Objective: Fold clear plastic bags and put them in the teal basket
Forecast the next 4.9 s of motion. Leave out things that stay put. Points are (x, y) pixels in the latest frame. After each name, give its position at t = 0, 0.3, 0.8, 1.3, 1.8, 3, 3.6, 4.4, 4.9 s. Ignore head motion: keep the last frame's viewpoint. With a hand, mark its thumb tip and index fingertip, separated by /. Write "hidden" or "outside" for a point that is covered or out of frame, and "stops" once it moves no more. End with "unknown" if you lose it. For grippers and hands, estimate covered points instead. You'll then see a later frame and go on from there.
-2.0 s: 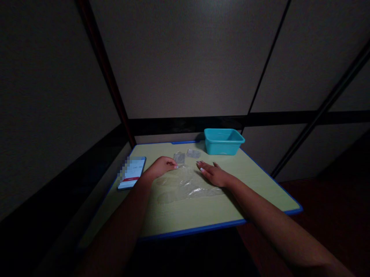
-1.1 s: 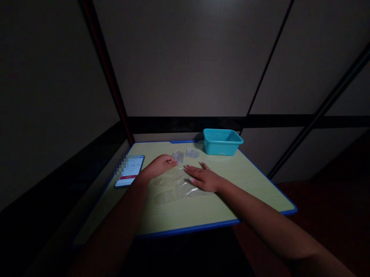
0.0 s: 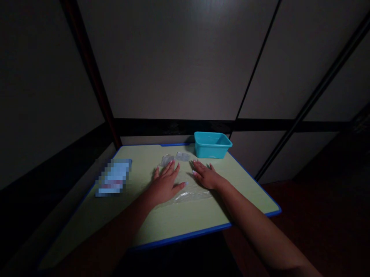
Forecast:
large clear plastic bag: (182, 187) (183, 186) (182, 187) (181, 187) (175, 190) (175, 190) (175, 190) (182, 188) (182, 189)
right hand: (193, 173)/(192, 161) (193, 173)/(192, 161) (193, 175)/(192, 162) (193, 174)/(192, 163) (197, 164)/(195, 151) (218, 149)/(217, 158) (186, 194)/(177, 180) (196, 196)/(191, 170) (200, 194)/(195, 167)

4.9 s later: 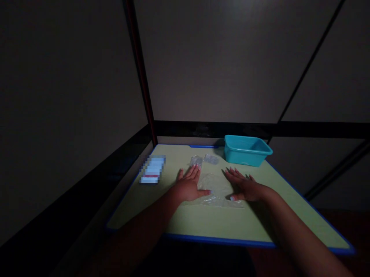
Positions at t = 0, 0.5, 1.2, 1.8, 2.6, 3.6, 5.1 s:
large clear plastic bag: (210, 191) (207, 190) (212, 190) (211, 188) (212, 187) (211, 183) (211, 183)
left hand: (211, 194)/(202, 170) (201, 166)/(197, 157) (209, 178)/(210, 174) (210, 205)/(206, 176) (213, 208)/(209, 173) (210, 192)/(214, 181) (199, 191)/(208, 190)
right hand: (229, 200)/(224, 171) (223, 185)/(219, 170) (253, 251)/(219, 217) (248, 256)/(215, 210) (239, 240)/(216, 199) (222, 202)/(214, 177) (235, 194)/(227, 191)

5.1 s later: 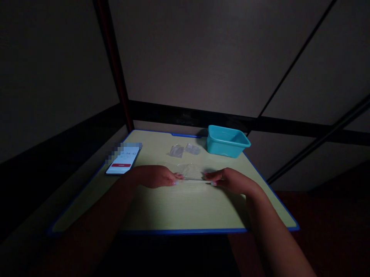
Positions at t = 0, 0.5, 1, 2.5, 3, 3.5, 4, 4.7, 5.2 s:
left hand: (175, 183)/(185, 182) (172, 177)/(178, 176) unknown
right hand: (211, 185)/(204, 182) (213, 184)/(215, 188) (209, 173)/(212, 177) (209, 170)/(213, 173) (210, 174)/(212, 176) (212, 172)/(215, 174) (213, 169)/(215, 173) stops

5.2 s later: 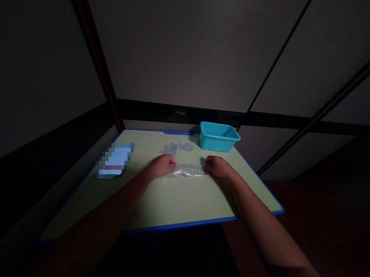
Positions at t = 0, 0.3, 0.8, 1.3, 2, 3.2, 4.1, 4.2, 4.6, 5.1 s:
left hand: (176, 164)/(173, 168) (175, 162)/(174, 166) (176, 161)/(176, 165) (176, 163)/(176, 166) (179, 168)/(175, 169) (181, 170)/(172, 170) (176, 167)/(173, 170) stops

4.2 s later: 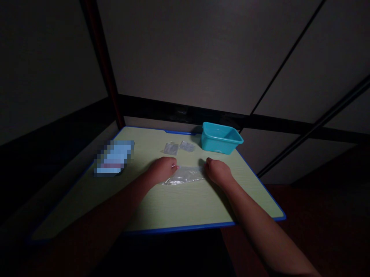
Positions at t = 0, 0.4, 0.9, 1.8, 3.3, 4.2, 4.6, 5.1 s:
large clear plastic bag: (184, 175) (184, 175) (184, 176) (178, 173) stops
left hand: (177, 167)/(173, 171) (177, 167)/(173, 171) (176, 168)/(173, 171) (210, 206)/(206, 183) (156, 181)/(152, 175) (210, 191)/(200, 170) (220, 171)/(208, 161) (205, 176)/(194, 164)
right hand: (206, 164)/(208, 166) (205, 165)/(207, 165) (206, 165)/(209, 164) (212, 166)/(212, 157) (210, 165)/(208, 159) stops

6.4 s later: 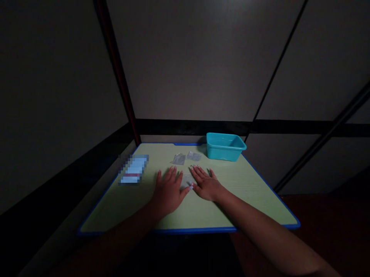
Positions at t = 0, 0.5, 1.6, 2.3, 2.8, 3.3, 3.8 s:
left hand: (189, 187)/(184, 173) (200, 184)/(194, 172) (189, 176)/(183, 163) (194, 181)/(185, 169) (180, 174)/(172, 163) (173, 174)/(173, 164) (174, 174)/(173, 164)
right hand: (191, 183)/(191, 169) (196, 178)/(193, 168) (197, 178)/(197, 167) (197, 181)/(196, 168) (196, 180)/(197, 165) (178, 180)/(178, 167) (186, 182)/(187, 168)

